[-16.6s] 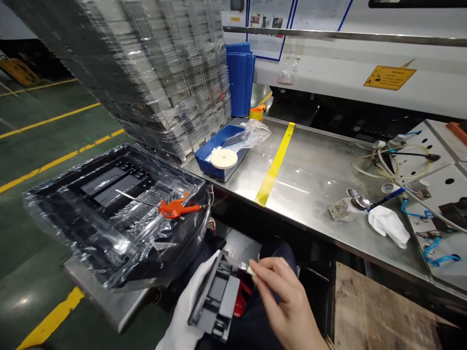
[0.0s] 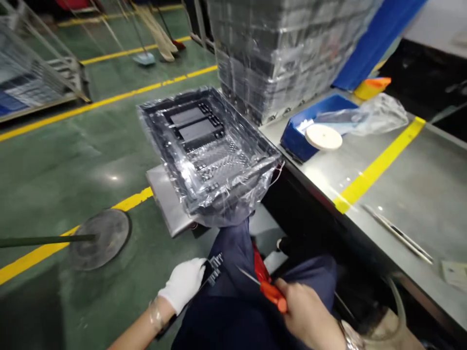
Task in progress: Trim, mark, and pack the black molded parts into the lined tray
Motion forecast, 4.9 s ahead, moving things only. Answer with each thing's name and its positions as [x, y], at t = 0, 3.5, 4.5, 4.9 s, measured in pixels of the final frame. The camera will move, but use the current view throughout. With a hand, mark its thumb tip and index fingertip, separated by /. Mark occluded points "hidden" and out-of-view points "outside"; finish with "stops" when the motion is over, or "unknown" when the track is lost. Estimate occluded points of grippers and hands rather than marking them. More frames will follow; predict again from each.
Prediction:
black molded plastic part: [208, 274] [322, 308] [273, 298] [302, 311]
orange air blow gun: [270, 290] [258, 170] stops
left hand: [203, 265]/[207, 264] [314, 274]/[342, 309] [245, 285]/[251, 271] [284, 278]/[303, 295]
right hand: [290, 306]/[277, 300] outside [376, 340]/[376, 336] [364, 338]/[365, 335]

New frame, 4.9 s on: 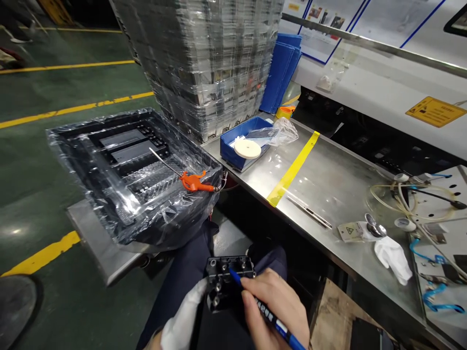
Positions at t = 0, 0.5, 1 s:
blue marker pen: [267, 313] [260, 302] [254, 310]
left hand: [213, 275]/[230, 285] [221, 274]/[231, 291] [214, 269]/[238, 277]
right hand: [247, 291]/[240, 286] [236, 281]/[230, 273] [239, 294]/[233, 288]

